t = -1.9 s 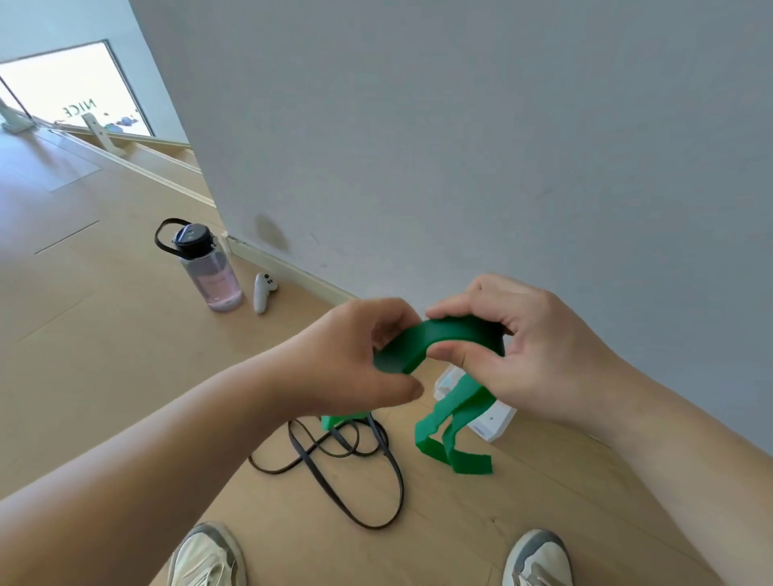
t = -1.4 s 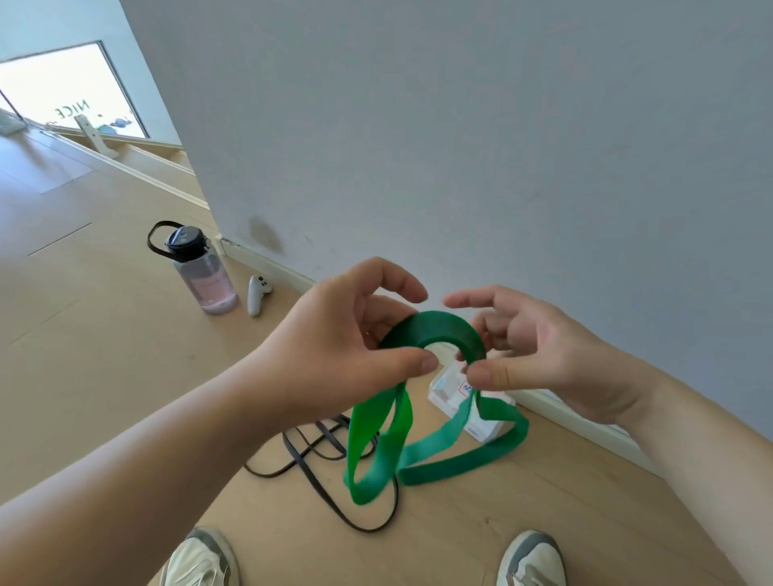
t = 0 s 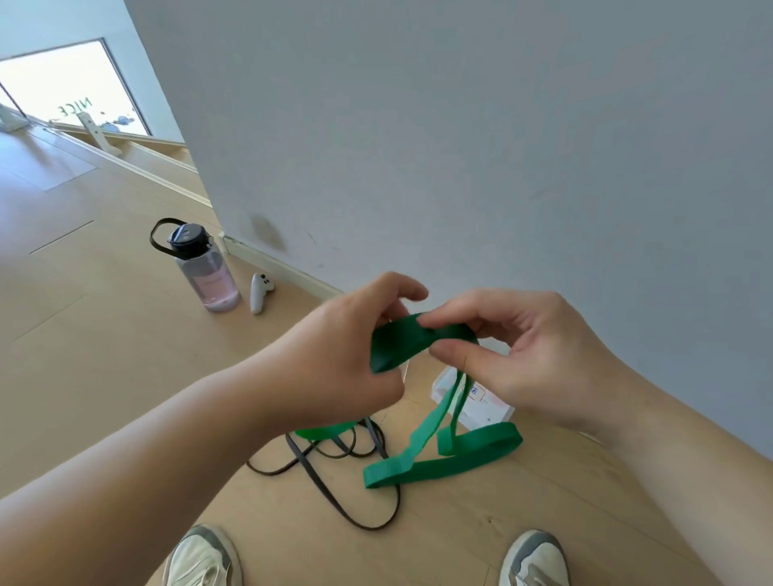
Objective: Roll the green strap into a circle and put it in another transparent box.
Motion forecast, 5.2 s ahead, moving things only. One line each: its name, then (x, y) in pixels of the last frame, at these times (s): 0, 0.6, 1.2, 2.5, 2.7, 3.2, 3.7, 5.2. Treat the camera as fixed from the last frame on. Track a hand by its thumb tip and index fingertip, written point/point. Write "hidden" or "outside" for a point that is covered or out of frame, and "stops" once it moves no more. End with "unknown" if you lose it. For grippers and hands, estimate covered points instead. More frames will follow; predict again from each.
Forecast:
green elastic strap: (413, 338) (433, 310) (479, 303) (490, 319) (491, 323) (490, 307) (467, 291) (450, 310)
left hand: (401, 371)/(430, 304) (379, 332)/(407, 290) (357, 340)/(363, 332) (388, 320)/(366, 322) (382, 299)/(393, 309) (397, 312)/(382, 299) (437, 334)/(387, 245) (414, 309)/(417, 265)
right hand: (435, 351)/(422, 326) (484, 316)/(480, 302) (496, 294)/(499, 286) (516, 316)/(507, 299) (514, 321)/(505, 304) (510, 310)/(505, 293) (482, 304)/(474, 285) (486, 319)/(476, 319)

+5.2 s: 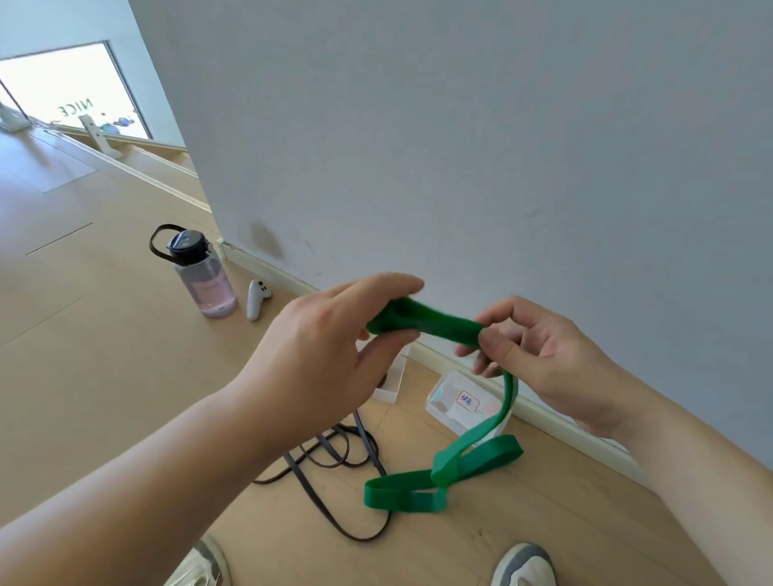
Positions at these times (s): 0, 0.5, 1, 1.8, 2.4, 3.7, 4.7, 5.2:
green elastic strap: (444, 327) (454, 413) (474, 423) (473, 401) (457, 400) (446, 392) (434, 375) (456, 378)
left hand: (410, 326)/(413, 284) (435, 350)/(435, 318) (416, 332)/(433, 313) (429, 331)/(439, 320) (417, 331)/(404, 335) (408, 318)/(396, 310) (413, 319)/(393, 307) (429, 333)/(392, 323)
right hand: (478, 336)/(469, 335) (451, 356)/(444, 336) (453, 337)/(447, 335) (457, 328)/(463, 317) (443, 339)/(444, 331) (450, 316)/(446, 325) (449, 314)/(438, 308) (438, 321)/(438, 309)

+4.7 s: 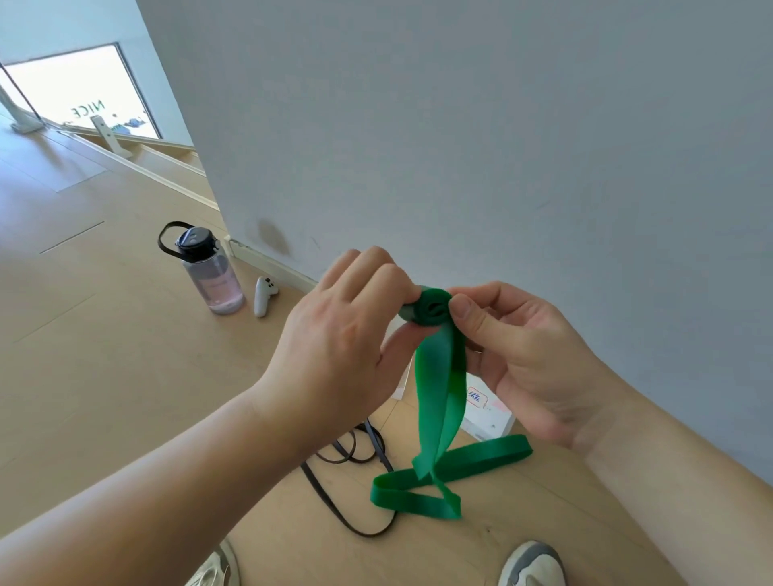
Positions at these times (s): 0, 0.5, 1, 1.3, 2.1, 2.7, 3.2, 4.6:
green elastic strap: (440, 369) (462, 372) (468, 365) (448, 366) (426, 305) (423, 324) (433, 294) (428, 299)
left hand: (419, 312)/(398, 300) (435, 327)/(397, 316) (430, 309)/(428, 274) (442, 319)/(401, 301) (416, 323)/(422, 269) (420, 343)/(432, 289) (441, 338)/(423, 273) (419, 301)/(411, 258)
right hand: (455, 307)/(444, 301) (444, 315)/(444, 301) (468, 298)/(461, 294) (460, 312)/(454, 304) (444, 333)/(449, 297) (432, 347)/(435, 322) (449, 319)/(472, 294) (450, 326)/(458, 274)

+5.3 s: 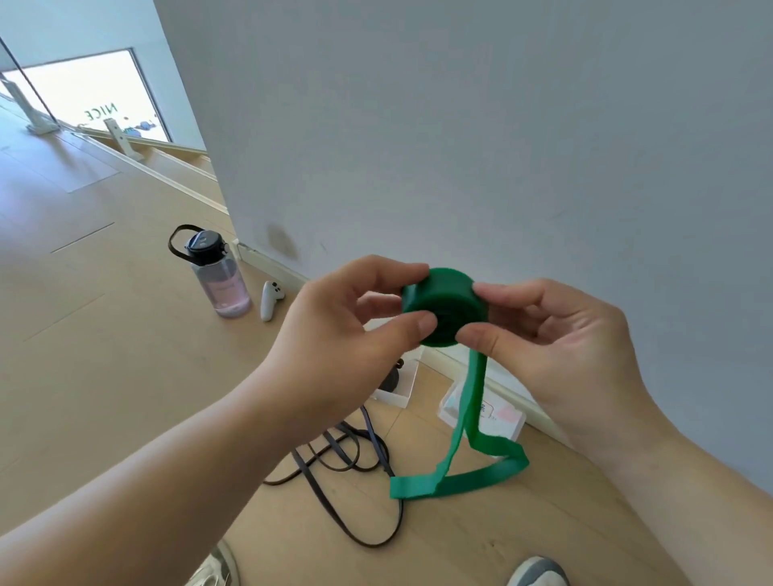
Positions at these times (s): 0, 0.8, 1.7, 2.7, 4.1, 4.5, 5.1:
green elastic strap: (446, 309) (450, 310) (452, 318) (442, 340) (451, 332) (445, 307) (448, 340)
left hand: (425, 324)/(426, 282) (434, 333)/(426, 273) (433, 339)/(426, 296) (427, 346)/(432, 304) (432, 342)/(428, 296) (415, 314)/(422, 263) (421, 331)/(451, 298)
right hand: (468, 336)/(479, 292) (477, 321)/(483, 294) (479, 317)/(474, 289) (470, 339)/(445, 317) (483, 326)/(455, 297) (476, 323)/(486, 272) (468, 335)/(478, 298)

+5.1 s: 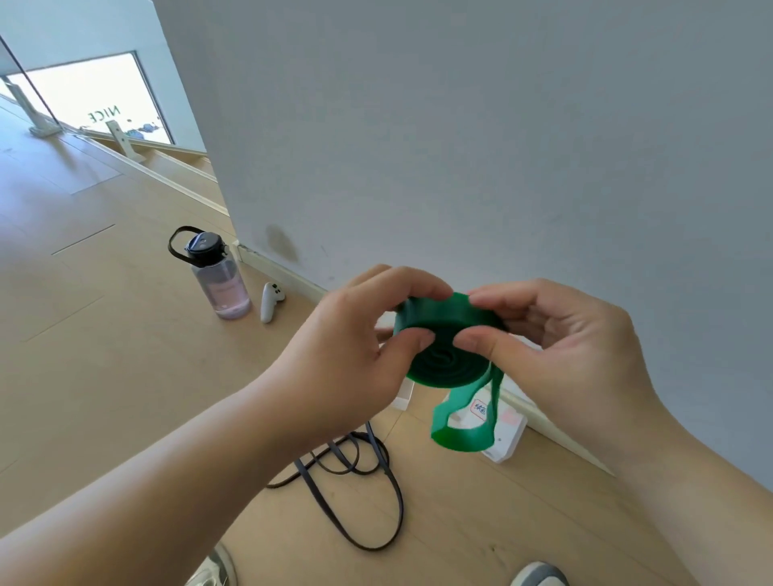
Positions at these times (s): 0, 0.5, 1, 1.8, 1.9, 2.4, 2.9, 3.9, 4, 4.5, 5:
green elastic strap: (444, 343) (443, 354) (437, 305) (439, 313) (449, 337) (439, 336) (460, 381) (464, 385) (461, 370) (467, 362) (501, 396)
left hand: (418, 334)/(448, 300) (420, 344)/(432, 290) (405, 307)/(403, 261) (408, 312)/(409, 273) (425, 328)/(413, 299) (406, 316)/(432, 278) (440, 362)/(463, 311) (446, 357)/(460, 317) (438, 348)/(455, 307) (433, 344)/(454, 308) (484, 366)/(493, 338)
right hand: (465, 338)/(475, 300) (472, 338)/(438, 312) (478, 323)/(481, 265) (470, 320)/(478, 279) (471, 329)/(463, 297) (480, 315)/(475, 290) (463, 351)/(474, 334) (472, 338)/(464, 318) (471, 332)/(488, 302) (493, 328)/(485, 290) (510, 344)/(499, 333)

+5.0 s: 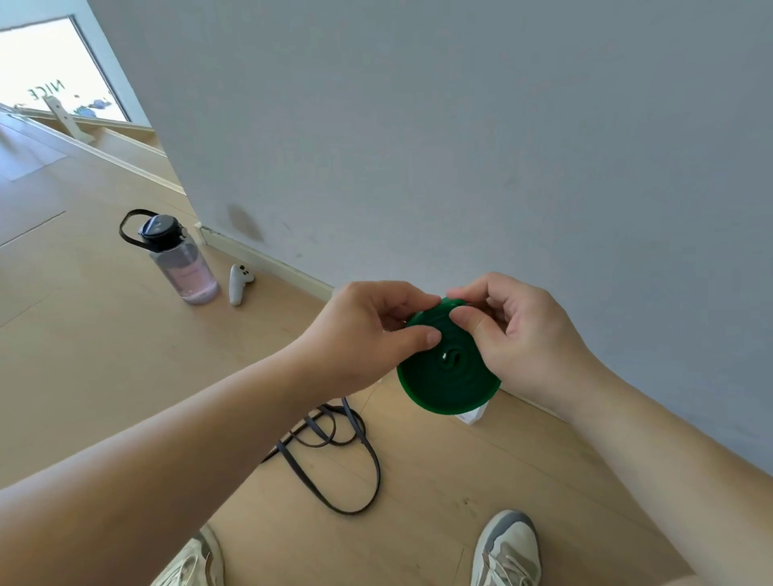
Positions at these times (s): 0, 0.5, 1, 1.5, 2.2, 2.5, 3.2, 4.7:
green elastic strap: (448, 361) (422, 394) (410, 406) (410, 408) (421, 392) (424, 401) (433, 426) (426, 433)
transparent box with label: (473, 414) (473, 414) (430, 356) (421, 360) (435, 373) (432, 370) (425, 395) (425, 395)
left hand: (431, 333)/(439, 306) (411, 371)/(415, 352) (402, 387)/(402, 374) (402, 391)/(403, 378) (411, 377)/(417, 361) (417, 386)/(426, 374) (424, 413)/(436, 401) (413, 437)/(415, 433)
right hand: (457, 310)/(445, 301) (444, 365)/(449, 367) (437, 390)/(431, 374) (435, 388)/(433, 363) (448, 356)/(439, 345) (448, 374)/(447, 358) (440, 411)/(441, 408) (421, 451)/(430, 409)

